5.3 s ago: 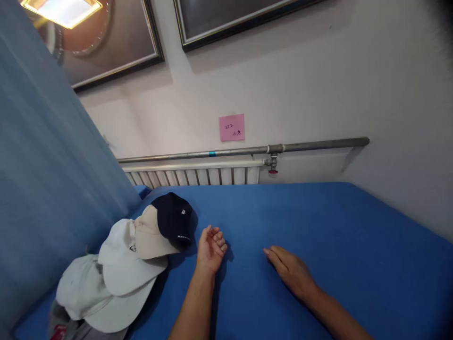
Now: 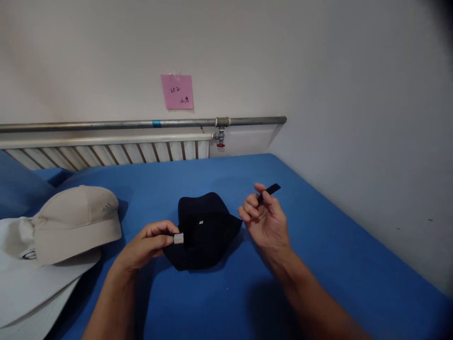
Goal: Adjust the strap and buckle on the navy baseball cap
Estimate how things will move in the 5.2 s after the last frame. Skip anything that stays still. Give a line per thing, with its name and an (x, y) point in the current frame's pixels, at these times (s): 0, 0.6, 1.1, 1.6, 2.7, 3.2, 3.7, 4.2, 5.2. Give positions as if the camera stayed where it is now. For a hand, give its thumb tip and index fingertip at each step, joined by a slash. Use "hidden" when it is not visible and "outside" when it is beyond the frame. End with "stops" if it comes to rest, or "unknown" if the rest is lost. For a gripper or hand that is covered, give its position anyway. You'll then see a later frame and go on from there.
left hand: (176, 239)/(177, 237) (175, 242)/(177, 241) (176, 241)/(178, 239) (177, 241)/(180, 237) (178, 240)/(181, 236) (184, 244)/(185, 245) (192, 246)/(195, 246) (186, 240)/(185, 241) (188, 242)/(187, 245)
right hand: (260, 191)/(254, 188) (272, 187)/(266, 186) (275, 200)/(231, 197) (297, 216)/(238, 203) (205, 249)/(206, 253) (206, 238)/(206, 241) (200, 245)/(198, 245) (208, 236)/(208, 234) (204, 244)/(203, 244)

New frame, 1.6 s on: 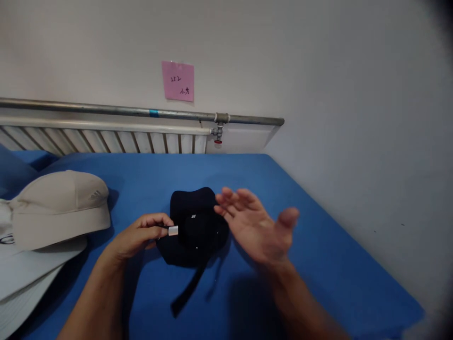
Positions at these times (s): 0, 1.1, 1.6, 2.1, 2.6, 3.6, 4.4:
left hand: (169, 232)/(172, 228) (169, 232)/(173, 228) (175, 235)/(177, 236) (183, 238)/(186, 239) (178, 232)/(177, 233) (179, 234)/(178, 237) (182, 237)/(178, 238)
right hand: (290, 213)/(233, 198) (196, 242)/(197, 245) (197, 231)/(198, 234) (191, 238)/(189, 238) (201, 229)/(200, 227) (195, 237)/(194, 236) (195, 237)/(194, 237)

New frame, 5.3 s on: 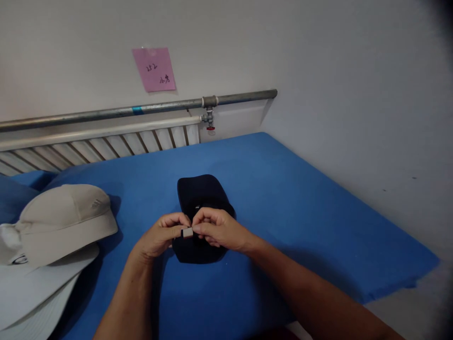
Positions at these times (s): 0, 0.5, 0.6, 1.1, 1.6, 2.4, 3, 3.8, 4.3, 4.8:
left hand: (189, 227)/(186, 230) (189, 227)/(186, 229) (188, 225)/(184, 230) (191, 227)/(189, 231) (175, 215)/(180, 222) (194, 229)/(191, 234) (177, 213)/(189, 218) (184, 233)/(184, 227) (181, 234)/(181, 226) (185, 235)/(190, 221)
right hand: (194, 228)/(196, 228) (198, 229)/(196, 225) (201, 231)/(198, 225) (200, 229)/(198, 226) (202, 223)/(201, 222) (200, 225)/(199, 226) (193, 231)/(192, 236) (195, 229)/(197, 230) (198, 238)/(195, 230) (196, 230)/(190, 228)

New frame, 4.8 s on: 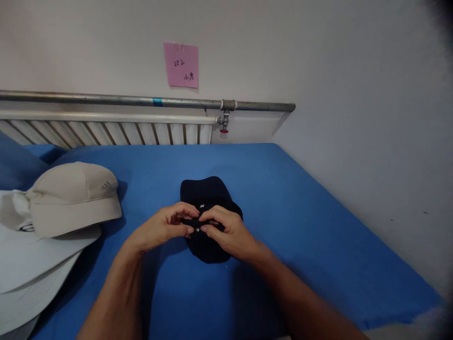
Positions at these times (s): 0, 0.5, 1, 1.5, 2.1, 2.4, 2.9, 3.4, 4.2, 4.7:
left hand: (193, 231)/(199, 217) (196, 232)/(201, 237) (201, 220)/(206, 207) (200, 217)/(202, 203) (204, 220)/(205, 208) (205, 222)/(207, 211) (204, 219)/(202, 207) (204, 218)/(202, 208) (205, 220)/(204, 210) (203, 218)/(204, 209)
right hand: (203, 227)/(199, 224) (205, 230)/(200, 234) (207, 223)/(206, 223) (207, 220)/(206, 223) (209, 224)/(214, 230) (207, 226)/(211, 234) (211, 221)/(210, 229) (211, 217)/(211, 221) (209, 218)/(209, 221) (216, 219)/(211, 219)

